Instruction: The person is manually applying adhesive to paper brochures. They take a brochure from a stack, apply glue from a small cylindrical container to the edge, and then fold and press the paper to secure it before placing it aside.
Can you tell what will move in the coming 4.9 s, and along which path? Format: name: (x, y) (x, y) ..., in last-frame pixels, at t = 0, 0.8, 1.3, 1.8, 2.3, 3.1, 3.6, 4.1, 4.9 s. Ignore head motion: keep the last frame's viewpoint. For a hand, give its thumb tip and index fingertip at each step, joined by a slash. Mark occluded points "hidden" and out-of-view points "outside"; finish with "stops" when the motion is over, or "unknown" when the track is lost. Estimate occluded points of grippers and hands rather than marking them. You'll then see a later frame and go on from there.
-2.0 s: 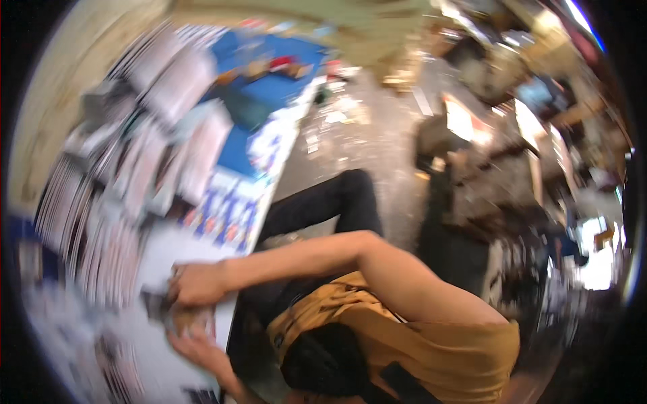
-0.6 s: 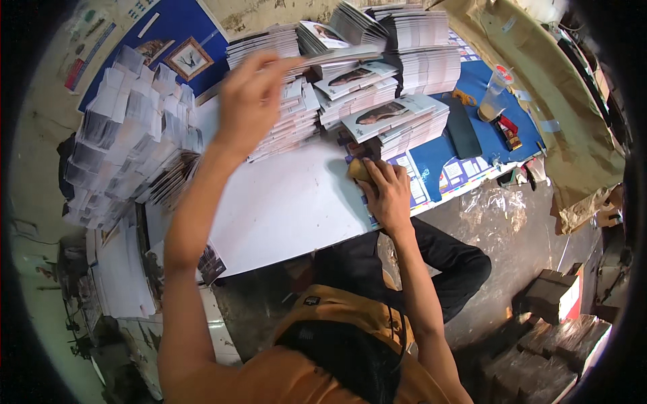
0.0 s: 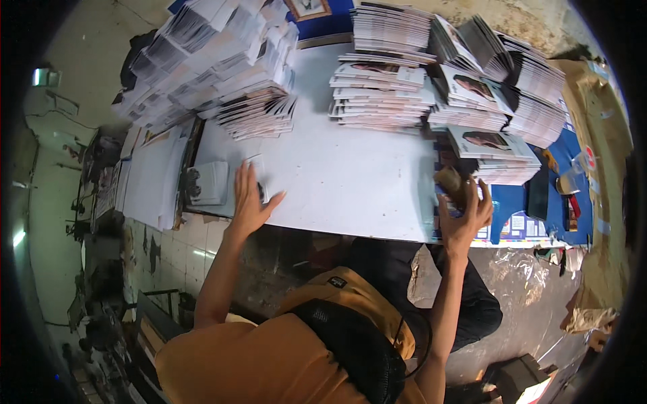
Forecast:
tan cylindrical tool: (453, 186) (459, 188) (459, 188) (459, 188) (459, 188) (459, 188) (459, 188) (452, 184) (390, 137)
folded printed brochure: (253, 182) (373, 176) (356, 179) (379, 192) (376, 175) (361, 175) (360, 175) (363, 179) (365, 181)
left hand: (277, 192)/(249, 161) (400, 217)/(379, 156) (342, 165)/(373, 142) (352, 255)/(381, 199) (388, 208)/(391, 173) (343, 185)/(342, 158) (343, 186)/(346, 162) stops
right hand: (443, 197)/(471, 173) (396, 229)/(402, 227) (370, 193)/(368, 191) (417, 193)/(419, 188) (405, 189)/(410, 173) (357, 189)/(365, 161) (355, 190)/(363, 162) (444, 188)/(456, 162) (385, 144)/(377, 125)

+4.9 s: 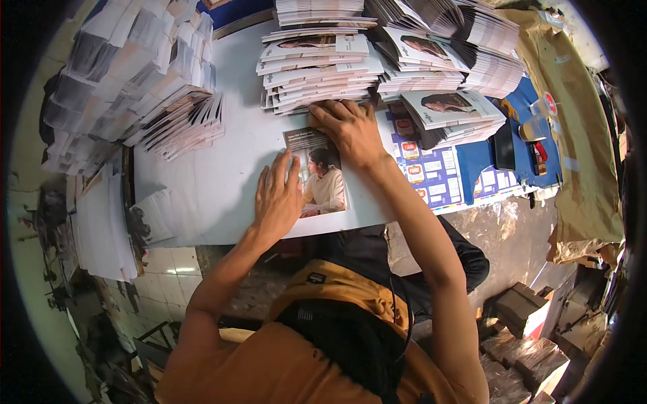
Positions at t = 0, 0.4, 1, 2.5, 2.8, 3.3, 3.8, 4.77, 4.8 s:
tan cylindrical tool: (334, 117) (366, 202) (401, 156) (412, 162) stops
folded printed brochure: (316, 172) (315, 169) (450, 81) (448, 99) stops
folded printed brochure: (153, 217) (153, 217) (153, 217) (347, 167) (322, 180) (366, 206) (305, 162) (314, 191) (315, 195)
left hand: (297, 184)/(295, 157) (315, 178)/(337, 147) (417, 99)/(442, 87) (338, 223)/(335, 192) (311, 225)/(295, 176) (339, 175)/(343, 164) (303, 179)/(293, 154) (282, 249)/(307, 184) (284, 254)/(315, 199)
right hand: (329, 125)/(316, 106) (368, 204)/(347, 186) (391, 157)/(397, 134) (366, 197)/(359, 190) (365, 203)/(356, 190) (338, 220)/(349, 224) (333, 212)/(337, 188) (348, 160)/(339, 154) (349, 161)/(342, 152)

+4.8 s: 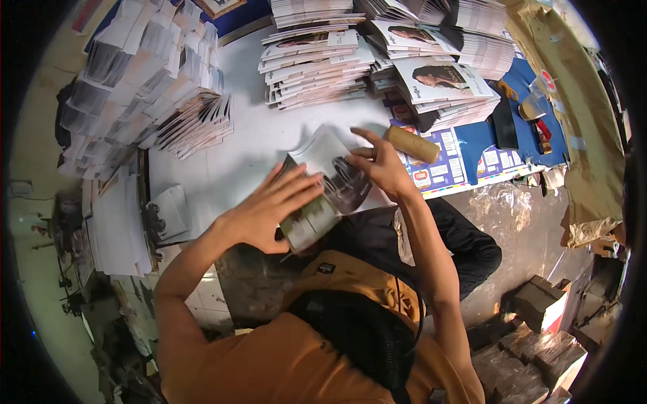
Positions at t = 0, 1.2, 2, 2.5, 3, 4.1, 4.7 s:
tan cylindrical tool: (412, 144) (412, 144) (412, 144) (412, 144) (412, 144) (412, 144) (331, 178)
folded printed brochure: (323, 187) (302, 164) (301, 168) (301, 168) (301, 169) (307, 172) (307, 171)
left hand: (291, 239)/(320, 184) (291, 187)/(282, 162) (293, 187)/(280, 160) (293, 187)/(280, 160) (293, 187)/(283, 161) (300, 196)/(288, 165) (304, 196)/(289, 166)
right hand: (350, 146)/(344, 139) (315, 180)/(310, 148) (313, 181)/(307, 152) unknown

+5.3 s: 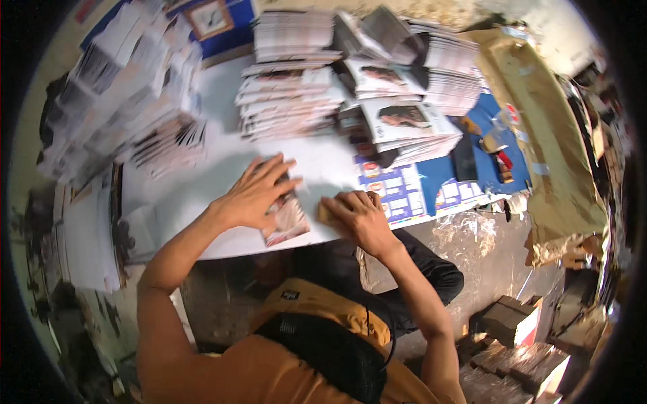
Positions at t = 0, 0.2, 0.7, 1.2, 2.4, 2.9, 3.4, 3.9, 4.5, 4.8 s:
tan cylindrical tool: (339, 213) (363, 184) (366, 182) (370, 178) (386, 175) stops
folded printed brochure: (280, 205) (263, 212) outside (386, 77) stops
folded printed brochure: (136, 232) (136, 232) (136, 232) (136, 232) (316, 177) (292, 200) (267, 186) (308, 196) (295, 187) (287, 192)
left hand: (272, 213)/(295, 178) (256, 215)/(273, 185) (236, 42)/(269, 9) (355, 184)/(377, 156) (245, 203)/(249, 173) (265, 192)/(302, 166) (270, 202)/(270, 155) (311, 253)/(312, 196) (277, 208)/(259, 177) (266, 207)/(260, 181)
right hand: (335, 219)/(325, 198) (355, 186)/(358, 164) (358, 186)/(361, 163) (360, 189)/(373, 162) (334, 221)/(326, 201) (281, 239)/(296, 217) (316, 190)/(308, 197) (343, 170)/(345, 173) (310, 197)/(321, 167) (294, 204)/(297, 172)

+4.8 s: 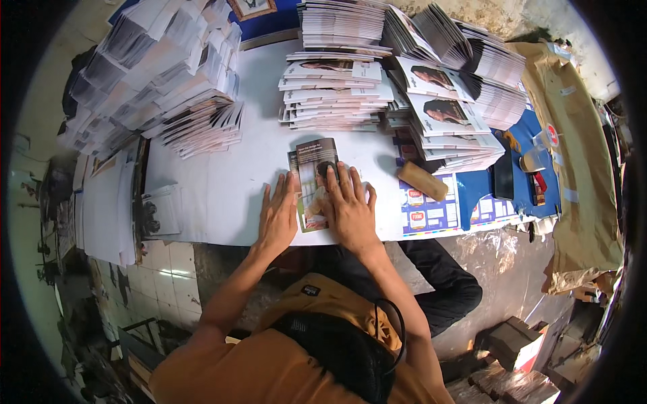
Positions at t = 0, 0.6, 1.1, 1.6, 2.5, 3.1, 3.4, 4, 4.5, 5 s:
tan cylindrical tool: (423, 181) (423, 181) (423, 181) (423, 181) (423, 181) (414, 188) (341, 206) (354, 212) (412, 186) (411, 181)
folded printed brochure: (315, 184) (314, 185) (312, 185) (313, 185) (313, 184) (320, 186) (315, 186) (314, 185) (299, 199) (457, 94)
left hand: (295, 198)/(291, 171) (295, 200)/(290, 173) (295, 200)/(292, 175) (296, 199)/(294, 174) (296, 201)/(297, 177) (303, 204)/(298, 178) (301, 204)/(296, 180) (301, 204)/(297, 177) (292, 206)/(307, 172) (427, 114)/(459, 101)

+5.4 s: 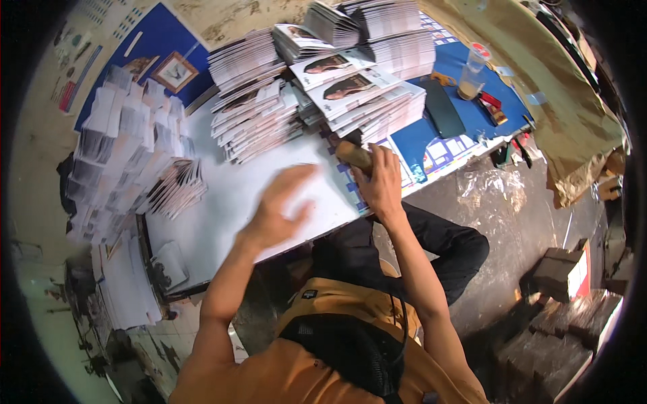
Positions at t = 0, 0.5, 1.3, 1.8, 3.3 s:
folded printed brochure: (167, 267) (168, 275) (283, 213) (261, 208) (274, 199)
left hand: (309, 199)/(317, 168) (185, 264)/(172, 257) (228, 210)/(277, 185) (236, 209)/(278, 170) (278, 220)/(255, 197)
right hand: (355, 168)/(370, 141) (345, 169)/(372, 136) (311, 215)/(306, 185) (276, 244)/(284, 218) (299, 206)/(301, 172)

